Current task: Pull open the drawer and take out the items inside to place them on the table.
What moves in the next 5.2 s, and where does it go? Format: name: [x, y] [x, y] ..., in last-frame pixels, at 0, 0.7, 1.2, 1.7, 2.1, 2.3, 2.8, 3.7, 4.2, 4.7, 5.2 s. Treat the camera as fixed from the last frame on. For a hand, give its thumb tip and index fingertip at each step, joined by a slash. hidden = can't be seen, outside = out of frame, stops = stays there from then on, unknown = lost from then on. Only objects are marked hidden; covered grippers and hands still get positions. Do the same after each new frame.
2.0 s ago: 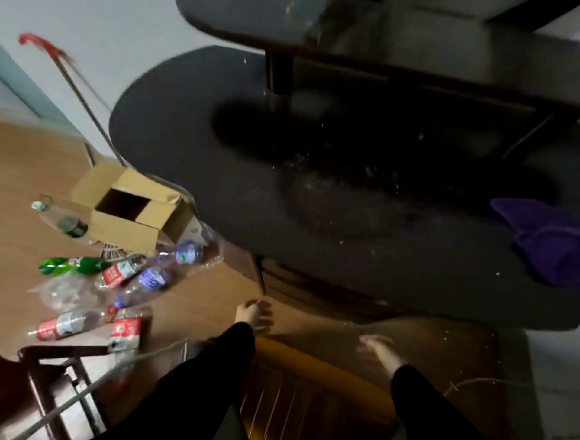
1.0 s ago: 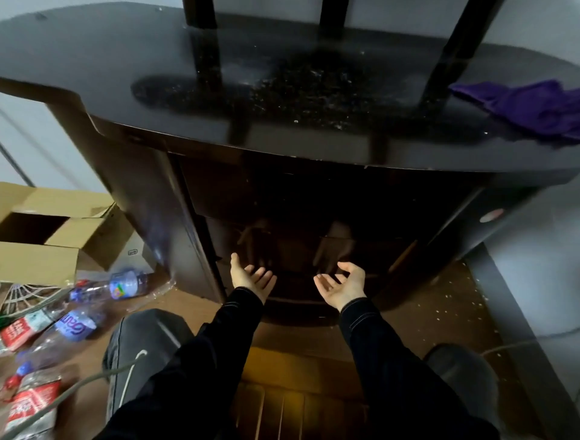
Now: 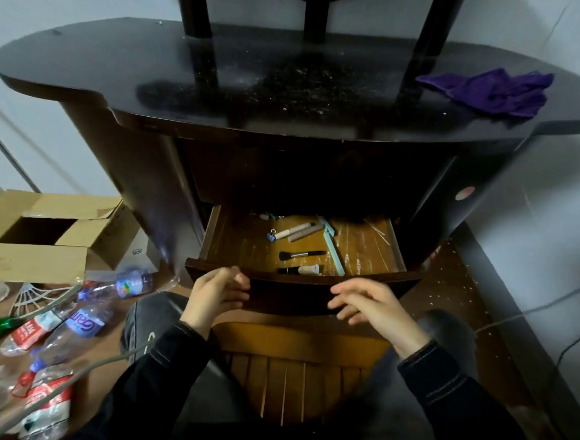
wooden drawer: [302, 254] [301, 258] [304, 289] stops
cream cosmetic stick: [292, 231] [292, 231] [292, 231] [292, 231] [309, 274] [308, 275] [296, 237] [241, 10] [267, 35] [266, 40] [294, 72]
taupe cosmetic stick: [305, 232] [305, 232] [305, 232] [305, 232] [315, 279] [314, 282] [318, 248] [317, 36] [296, 59] [292, 70] [292, 70]
left hand: [233, 268]/[246, 279] [275, 299]/[262, 285] [276, 367]/[265, 347] [317, 274]/[301, 273] [298, 285]/[297, 279] [298, 292]/[293, 282] [295, 244]/[282, 248] [247, 49]/[241, 37] [261, 63]/[260, 49] [263, 63]/[264, 66] [251, 66]/[259, 70]
right hand: [342, 290]/[332, 287] [317, 299]/[321, 283] [324, 367]/[326, 346] [341, 269]/[345, 275] [328, 279]/[320, 273] [321, 282]/[317, 274] [319, 261]/[323, 255] [323, 64]/[332, 74] [295, 56]/[298, 71] [296, 83]/[277, 73] [309, 90]/[298, 84]

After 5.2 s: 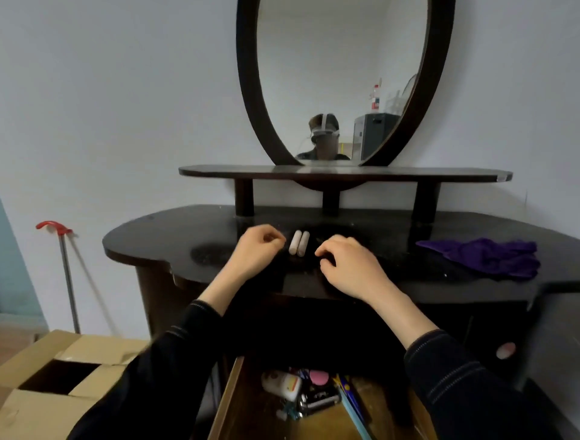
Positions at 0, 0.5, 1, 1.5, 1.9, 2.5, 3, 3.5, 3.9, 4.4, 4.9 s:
black and silver case: [319, 400] [319, 400] [320, 402] [322, 407] [335, 405] [315, 247] [321, 238] stops
light blue folding razor: [354, 415] [354, 415] [355, 407] [370, 403] [392, 382] [406, 227] [384, 244] [351, 243] stops
left hand: [279, 240]/[285, 243] [314, 427]/[317, 430] [307, 417]/[307, 399] [313, 413]/[314, 386] [323, 396]/[326, 390] [316, 244]/[309, 243] [324, 245]/[318, 237] [331, 248]/[328, 237] [316, 252]/[318, 232] [321, 372]/[331, 365] [302, 431]/outside
right hand: [323, 257]/[315, 252] [372, 424]/[373, 425] [366, 421]/[376, 433] [369, 389]/[371, 389] [396, 367]/[391, 359] [428, 241]/[430, 238] [384, 248]/[380, 238] [366, 255]/[351, 240] [370, 256]/[356, 238] [411, 362]/[391, 344] outside

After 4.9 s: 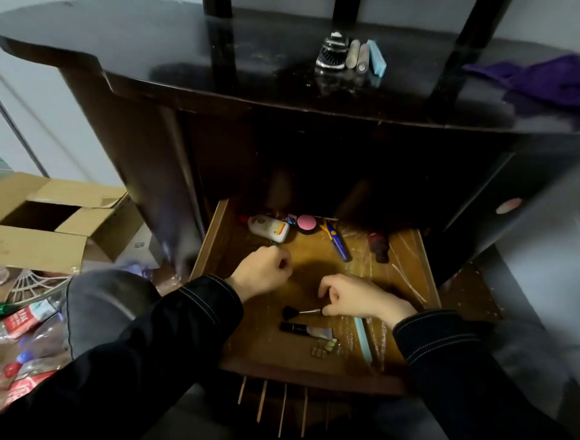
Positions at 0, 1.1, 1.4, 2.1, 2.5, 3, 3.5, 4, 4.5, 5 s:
black makeup brush: [306, 312] [278, 258] [272, 258] [277, 218] [281, 51] [285, 57] stops
small tube with black cap: [306, 330] [306, 330] [293, 326] [342, 208] [319, 60] [322, 73] stops
long teal stick: [362, 338] [362, 338] [362, 338] [362, 338] [362, 338] [362, 338] [362, 338] [359, 317] [349, 265] [344, 262]
left hand: [288, 266]/[286, 274] [285, 235]/[285, 238] [283, 237]/[284, 240] [280, 192]/[305, 167] [294, 50]/[281, 11] [265, 59]/[269, 50] [297, 256]/[303, 257] [291, 269]/[297, 272] [272, 236]/[277, 221] [277, 232]/[271, 219]
right hand: [321, 310]/[319, 296] [289, 302]/[300, 297] [293, 326]/[307, 318] [330, 218]/[340, 205] [309, 70]/[316, 54] [377, 124]/[370, 103] [346, 278]/[346, 279] [345, 295]/[355, 298] [344, 268]/[349, 263] [344, 266]/[346, 262]

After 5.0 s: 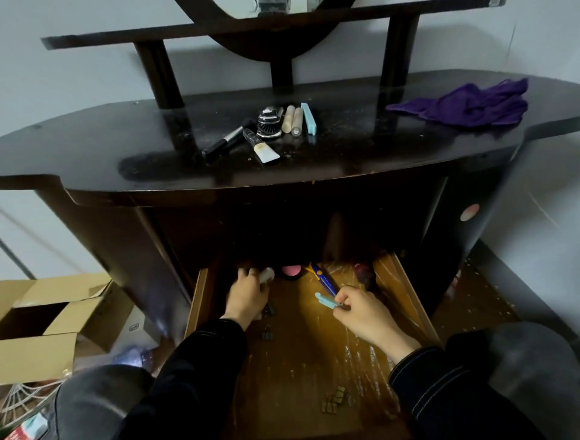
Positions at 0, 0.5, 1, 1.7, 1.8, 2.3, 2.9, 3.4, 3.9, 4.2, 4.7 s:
long teal stick: [332, 304] [341, 293] [361, 111] [322, 112] stops
white bottle with red cap: [262, 278] [285, 311] [215, 162] [199, 109] [212, 120] [203, 121] stops
dark red spray bottle: [365, 276] [365, 276] [365, 276] hidden hidden hidden hidden [352, 264] [358, 266] [344, 273] [318, 295]
left hand: [264, 285]/[256, 273] [288, 294]/[288, 295] [212, 148]/[228, 142] [197, 102]/[184, 100] [208, 106]/[198, 110] [195, 115]/[177, 109] [311, 293]/[309, 296] [289, 309]/[289, 315] [296, 310]/[295, 318] [300, 306]/[301, 301] [319, 318]/[310, 298]
right hand: [334, 306]/[335, 301] [348, 296]/[346, 295] [351, 93]/[345, 104] [321, 117]/[322, 109] [323, 119]/[322, 112] [331, 122]/[330, 121] [368, 288]/[359, 297] [342, 287]/[355, 261] [348, 275]/[360, 267] [359, 274]/[354, 273] [336, 273]/[329, 279]

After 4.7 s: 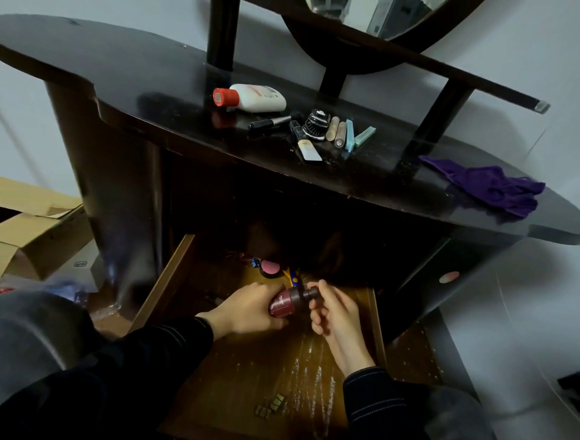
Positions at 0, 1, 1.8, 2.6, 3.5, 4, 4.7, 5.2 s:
dark red spray bottle: [292, 301] [249, 294] [250, 115] [223, 36] [257, 57] [255, 72] stops
blue and yellow scissors: [293, 279] [299, 292] [412, 175] [373, 164] [374, 139] [385, 154] stops
small gold clip: [276, 403] [276, 403] hidden hidden hidden hidden [279, 398] [283, 365]
left hand: [285, 323]/[283, 301] [264, 302]/[257, 299] [291, 129]/[284, 109] [241, 60]/[230, 49] [256, 88]/[251, 64] [242, 43]/[239, 48] [258, 327]/[255, 333] [263, 321]/[262, 333]
right hand: [318, 287]/[308, 289] [306, 303]/[313, 312] [466, 103]/[443, 120] [363, 142]/[381, 129] [368, 140]/[365, 141] [393, 138]/[388, 139] [280, 381]/[274, 381] [283, 359]/[280, 357]

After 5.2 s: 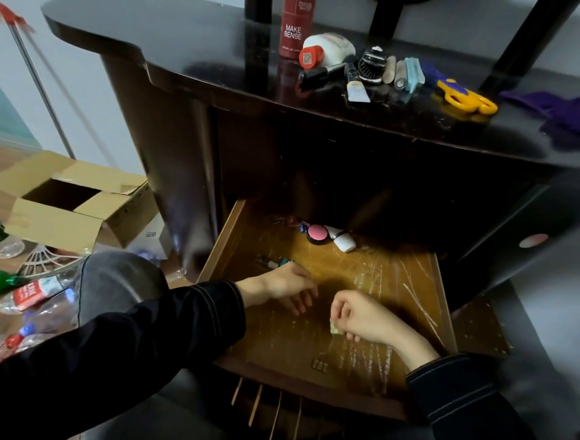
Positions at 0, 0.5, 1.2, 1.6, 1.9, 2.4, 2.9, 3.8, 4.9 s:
small gold clip: [336, 327] [290, 284] [295, 300] [277, 268] [263, 244] [265, 252] [273, 267] [273, 270] hidden
small gold clip: [320, 366] [320, 366] [299, 286] [280, 260] [267, 242] [268, 250] [276, 265] [277, 269] hidden
blue binder clip: [281, 284] [281, 284] [281, 284] [281, 284] [281, 284] [281, 284] [281, 284] [286, 256] hidden
left hand: [315, 284]/[315, 296] [302, 268]/[308, 278] [308, 271]/[315, 293] [275, 224]/[276, 236] [265, 225]/[273, 234] [271, 233]/[278, 240] [280, 247]/[286, 249] [282, 244]/[286, 255] [264, 191]/[261, 213]
right hand: [337, 321]/[333, 320] [316, 322]/[319, 320] [303, 286]/[304, 286] [312, 273]/[311, 262] [299, 274]/[294, 254] [294, 274]/[299, 264] [289, 246]/[284, 243] [291, 251]/[287, 245] [305, 214]/[303, 218]

